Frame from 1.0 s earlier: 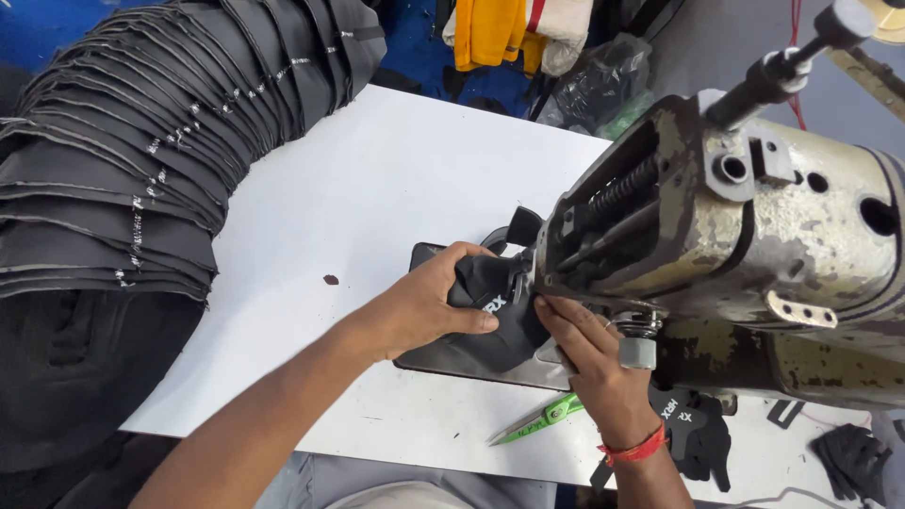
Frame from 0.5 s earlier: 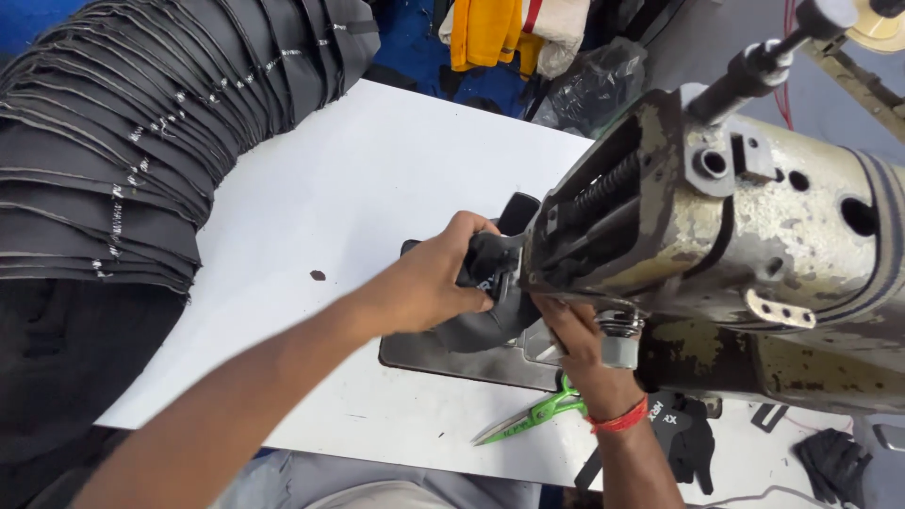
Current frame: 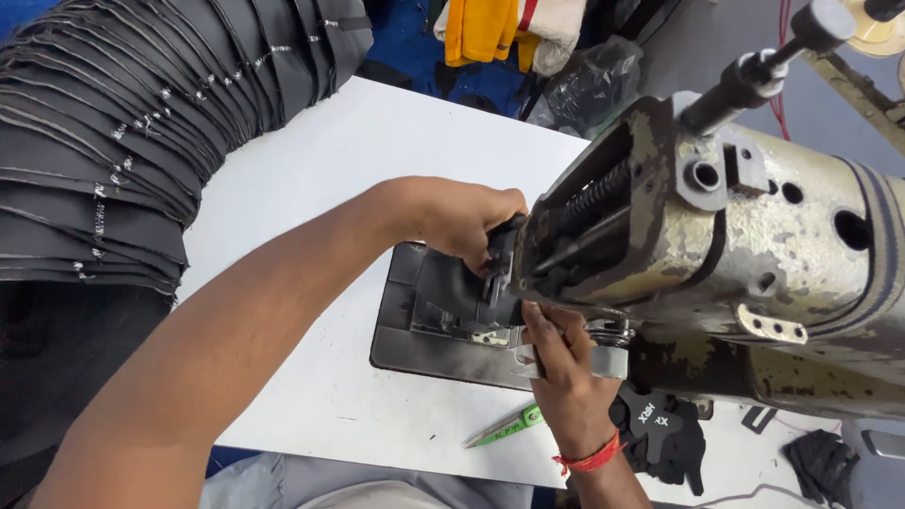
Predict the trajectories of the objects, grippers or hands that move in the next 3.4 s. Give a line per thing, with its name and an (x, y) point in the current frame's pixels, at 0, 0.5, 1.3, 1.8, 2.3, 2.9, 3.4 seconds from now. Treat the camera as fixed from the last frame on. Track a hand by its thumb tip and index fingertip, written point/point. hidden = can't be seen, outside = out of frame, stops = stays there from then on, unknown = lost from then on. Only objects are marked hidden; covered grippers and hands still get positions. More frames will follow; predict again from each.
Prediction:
black shoe upper with HRX heel patch: (474, 276) (477, 255) stops
black fabric shoe upper: (68, 346) (68, 346) (68, 346) (68, 346) (68, 346) (53, 352) (58, 400)
small metal thread snips: hidden hidden (497, 439) (494, 446) (615, 367) (666, 374) (603, 374)
left hand: (484, 277)/(517, 230) (495, 251)/(519, 206) (468, 181)/(449, 222) (382, 235)/(392, 239) (362, 410)/(367, 397) (0, 376)/outside outside
right hand: (539, 334)/(527, 303) (548, 336)/(538, 303) (513, 451)/(499, 417) (512, 453)/(498, 416) (599, 359)/(619, 348) (628, 363)/(640, 359) (601, 382)/(613, 375)

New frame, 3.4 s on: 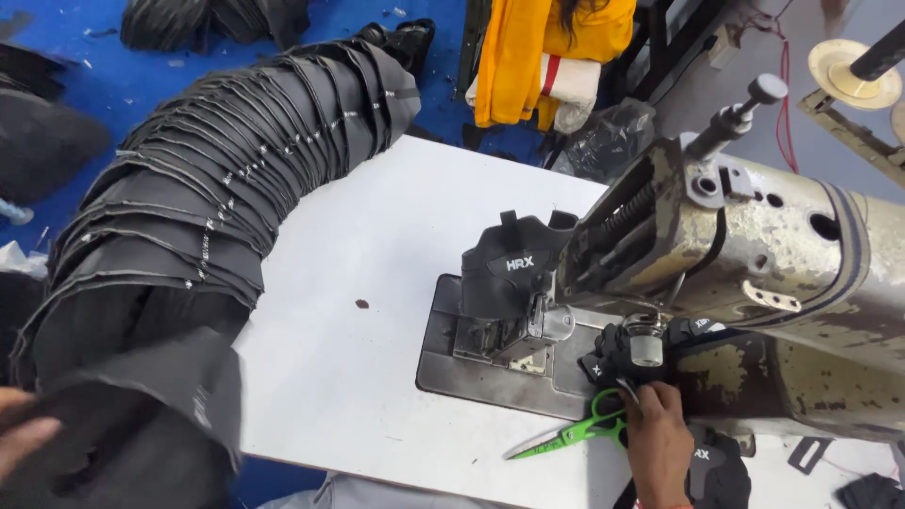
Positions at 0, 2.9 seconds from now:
black fabric shoe upper: (127, 417) (465, 454)
small metal thread snips: (629, 390) (669, 461)
left hand: (77, 426)/(74, 408) (491, 504)/(474, 444)
right hand: (627, 398)/(639, 392) (608, 445)/(603, 422)

